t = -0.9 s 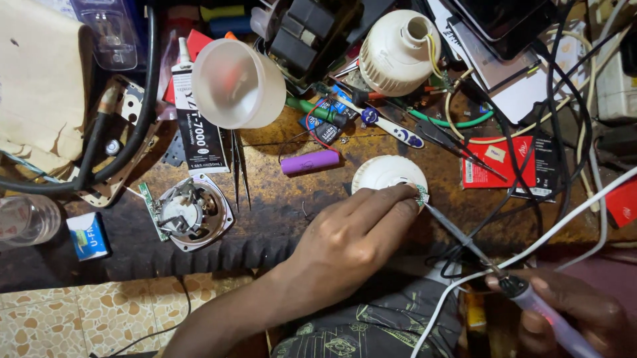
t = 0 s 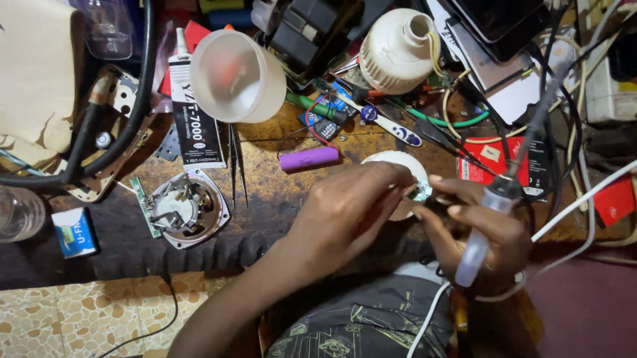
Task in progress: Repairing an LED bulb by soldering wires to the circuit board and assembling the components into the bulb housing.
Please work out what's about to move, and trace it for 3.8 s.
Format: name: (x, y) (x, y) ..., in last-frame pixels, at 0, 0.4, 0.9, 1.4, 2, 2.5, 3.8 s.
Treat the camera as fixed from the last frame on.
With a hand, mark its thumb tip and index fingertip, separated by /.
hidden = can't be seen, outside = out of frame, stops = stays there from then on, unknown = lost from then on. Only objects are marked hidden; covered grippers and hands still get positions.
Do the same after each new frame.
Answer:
soldering iron with translucent handle: (500, 197) (509, 188) (508, 191) (506, 190) (513, 194) (519, 209) (507, 198)
left hand: (400, 195)/(405, 187) (396, 190)/(403, 184) (394, 186)/(401, 180) (395, 187)/(404, 183) (389, 185)/(400, 180) (391, 189)/(400, 185) (392, 195)/(401, 187)
right hand: (418, 221)/(464, 218) (424, 202)/(472, 207) (427, 200)/(474, 207) (437, 191)/(480, 202) (439, 190)/(484, 203) (431, 202)/(489, 215) (431, 194)/(478, 205)

